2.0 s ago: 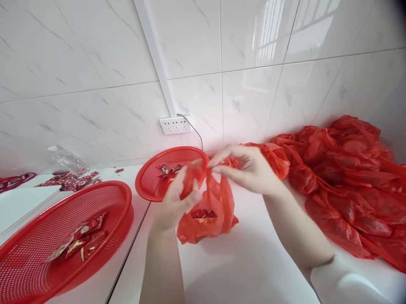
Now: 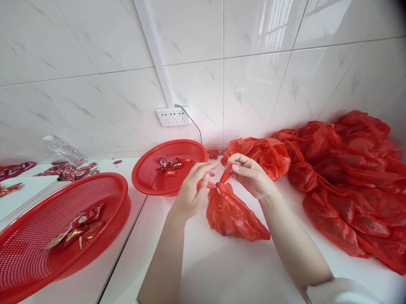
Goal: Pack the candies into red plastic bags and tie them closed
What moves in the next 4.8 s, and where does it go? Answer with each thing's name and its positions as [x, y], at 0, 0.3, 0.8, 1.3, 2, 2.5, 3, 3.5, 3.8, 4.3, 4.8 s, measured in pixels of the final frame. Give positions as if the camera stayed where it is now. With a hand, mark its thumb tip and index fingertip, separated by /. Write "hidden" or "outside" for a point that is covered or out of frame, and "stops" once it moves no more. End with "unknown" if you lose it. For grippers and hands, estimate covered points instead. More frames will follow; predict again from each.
red plastic bag: [232, 213] [215, 203] [220, 205] [219, 207] [242, 204] [352, 133] hidden hidden hidden hidden hidden
bundle of empty red plastic bags: [260, 156] [260, 156] [260, 156] [260, 156] [260, 156] [260, 156] [260, 156] [264, 162] [266, 167] [246, 183] [243, 185]
left hand: [209, 176]/[217, 164] [199, 177]/[207, 178] [185, 178]/[188, 193] [188, 181]/[191, 177] [190, 179]/[190, 174] [181, 177]/[182, 173] [193, 179]/[192, 174] [206, 184]/[210, 179] [217, 186]/[220, 175] [236, 200]/[234, 173] [236, 192]/[223, 162]
right hand: [232, 167]/[229, 163] [247, 154]/[242, 161] [264, 150]/[263, 158] [223, 178]/[227, 169] [248, 183]/[242, 186] [365, 129]/[378, 121] [290, 142]/[282, 141] [266, 148]/[265, 142] [258, 159]/[251, 155] [243, 189]/[231, 166] [264, 156]/[255, 148]

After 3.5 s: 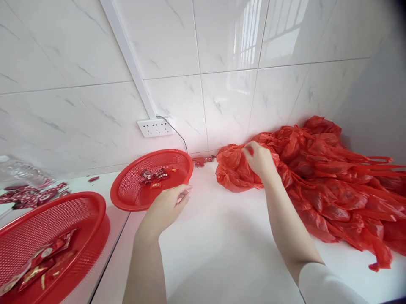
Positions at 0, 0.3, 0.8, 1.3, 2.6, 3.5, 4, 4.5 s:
red plastic bag: hidden hidden hidden [230, 168] [217, 191] [214, 220] [216, 211] [211, 222]
bundle of empty red plastic bags: [241, 167] [246, 171] [229, 189] [226, 190] [238, 170] stops
left hand: [190, 193]/[195, 189] [201, 194]/[204, 184] [222, 207]/[218, 180] [221, 199]/[206, 170] [185, 186]/[187, 177] [201, 235]/[210, 210] unknown
right hand: [246, 154]/[245, 149] [240, 165]/[234, 161] [227, 194]/[215, 174] [242, 162]/[235, 155] [245, 164]/[239, 176] [230, 225]/[221, 238] [204, 220]/[208, 222] [221, 221]/[228, 217]

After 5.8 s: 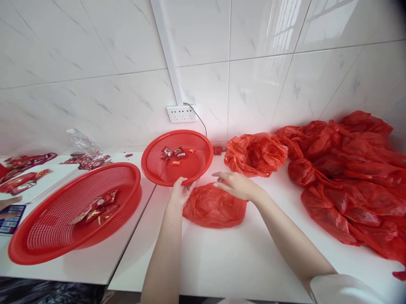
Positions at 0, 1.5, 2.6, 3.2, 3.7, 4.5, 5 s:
red plastic colander basket: [177, 158] [202, 141] [198, 143] [203, 141] [203, 141] [208, 141] [201, 145]
dark red wrapped candies: [174, 155] [213, 169] [212, 174] [214, 171] [214, 174] [215, 184] [220, 209]
left hand: [185, 176]/[189, 173] [201, 186]/[201, 178] [199, 186]/[201, 180] [201, 187]/[202, 181] [199, 186]/[199, 180] [201, 187]/[202, 181] [199, 187]/[201, 183]
right hand: [217, 187]/[214, 178] [220, 184]/[217, 183] [219, 188]/[212, 182] [218, 189]/[210, 177] [221, 190]/[212, 179] [212, 193]/[207, 182] [216, 196]/[213, 189]

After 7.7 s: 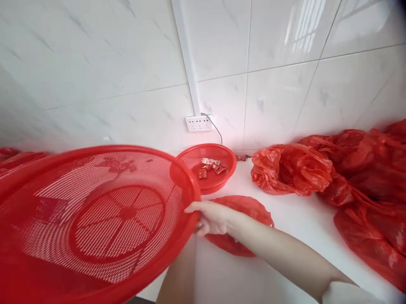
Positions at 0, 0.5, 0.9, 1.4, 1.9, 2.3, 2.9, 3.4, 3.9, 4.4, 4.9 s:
red plastic bag: [240, 221] [240, 221] [231, 218] [230, 213] [232, 216] [230, 204] [233, 196] [250, 199] [235, 168] [244, 198] [262, 191]
red plastic colander basket: [108, 221] [98, 222] [118, 205] stops
red plastic colander basket: [192, 171] [201, 169] [202, 164] stops
right hand: [184, 213]/[182, 215] [128, 217]/[127, 220] [217, 231]/[215, 233] [282, 181]/[275, 172] [233, 185]/[217, 181] [246, 177]/[239, 174] [237, 174]/[228, 170] [248, 161]/[245, 174] [291, 146]/[284, 153] [262, 165]/[256, 167] [276, 187]/[260, 182]

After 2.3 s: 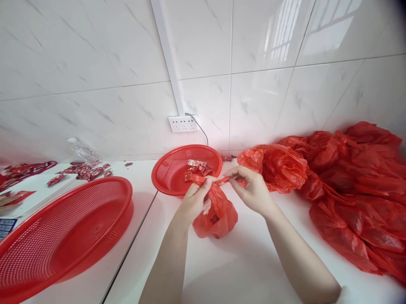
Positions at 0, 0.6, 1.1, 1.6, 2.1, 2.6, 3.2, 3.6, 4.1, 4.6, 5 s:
red plastic bag: [216, 213] [219, 207] [235, 209] [219, 173] [229, 206] [245, 195] [380, 174] hidden hidden hidden hidden
red plastic bag: hidden hidden hidden hidden hidden hidden hidden hidden [289, 152] [224, 181] [210, 175]
left hand: [211, 179]/[219, 185] [212, 193]/[221, 200] [217, 182]/[227, 187] [191, 167]/[196, 180] [216, 182]/[217, 186] [214, 178]/[213, 174] [219, 181]/[218, 180] [221, 184]/[221, 183] [219, 185]/[222, 181] [216, 177]/[206, 160] [178, 167]/[181, 161]
right hand: [232, 180]/[224, 178] [222, 178]/[213, 174] [233, 164]/[231, 178] [273, 149]/[267, 155] [247, 167]/[242, 169] [261, 188]/[245, 184] [380, 173]/[403, 166] [337, 161]/[337, 157] [296, 152]/[295, 152] [234, 195]/[245, 191] [258, 188]/[271, 197]

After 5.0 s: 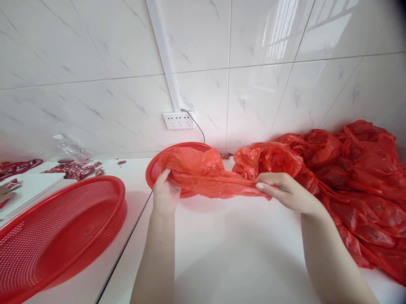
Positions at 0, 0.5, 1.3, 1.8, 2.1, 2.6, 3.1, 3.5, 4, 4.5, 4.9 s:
red plastic bag: [206, 175] [230, 172] [242, 219] [235, 214] [237, 212] [237, 216] [224, 215] [225, 220] [223, 222] [231, 228] [231, 228]
red plastic colander basket: [178, 167] [178, 167] [178, 167] [178, 167] [178, 167] [178, 167] [178, 167] [178, 167] [183, 170] [183, 156] [203, 158]
red, gold and white wrapped candies: [197, 165] [197, 165] [197, 165] [197, 165] [197, 165] [197, 165] [197, 165] [197, 165] [197, 165] [197, 165] [210, 190]
left hand: [173, 166]/[176, 160] [191, 177]/[183, 157] [217, 184]/[217, 191] [207, 180]/[217, 185] [198, 225]/[218, 216] [222, 228]/[219, 217] [212, 219]/[213, 210] [212, 231]/[217, 216] [185, 186]/[200, 193] [195, 199]/[195, 195] [208, 206]/[207, 198]
right hand: [256, 188]/[270, 197] [274, 173]/[284, 167] [277, 169]/[267, 165] [243, 193]/[243, 199] [264, 195]/[258, 197] [263, 202]/[259, 199] [229, 215]/[230, 211] [226, 213]/[221, 203] [222, 220]/[218, 202] [223, 183]/[219, 169] [222, 197]/[218, 184]

